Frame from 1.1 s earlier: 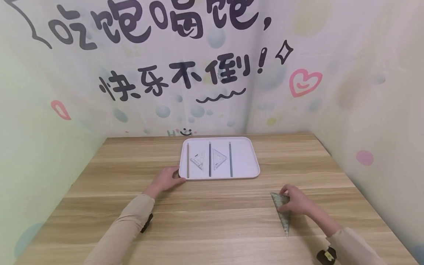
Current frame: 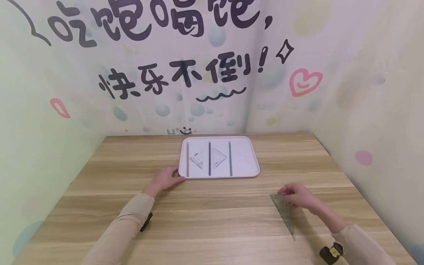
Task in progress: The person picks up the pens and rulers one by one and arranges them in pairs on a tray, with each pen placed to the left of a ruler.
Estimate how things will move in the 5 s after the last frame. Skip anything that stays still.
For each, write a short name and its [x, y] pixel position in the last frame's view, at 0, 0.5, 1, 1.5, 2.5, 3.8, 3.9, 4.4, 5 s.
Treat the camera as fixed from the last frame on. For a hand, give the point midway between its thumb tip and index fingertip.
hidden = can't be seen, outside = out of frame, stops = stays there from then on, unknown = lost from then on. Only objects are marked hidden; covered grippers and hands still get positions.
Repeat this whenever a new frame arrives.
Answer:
green transparent triangle ruler: [284, 208] [283, 205] [277, 198] [269, 195] [258, 189] [255, 177] [254, 177] [252, 171] [249, 166]
right hand: [280, 197] [278, 193] [273, 185] [265, 181] [255, 175] [255, 166] [255, 166] [254, 161] [251, 157]

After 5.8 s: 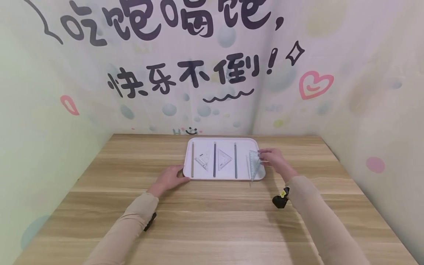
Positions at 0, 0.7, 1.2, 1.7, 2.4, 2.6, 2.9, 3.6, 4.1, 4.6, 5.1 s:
green transparent triangle ruler: [254, 163] [251, 159] [250, 158] stops
right hand: [258, 154] [256, 151] [254, 149] [249, 148] [250, 148] [250, 148] [250, 150] [250, 150] [251, 150] [253, 149] [257, 150]

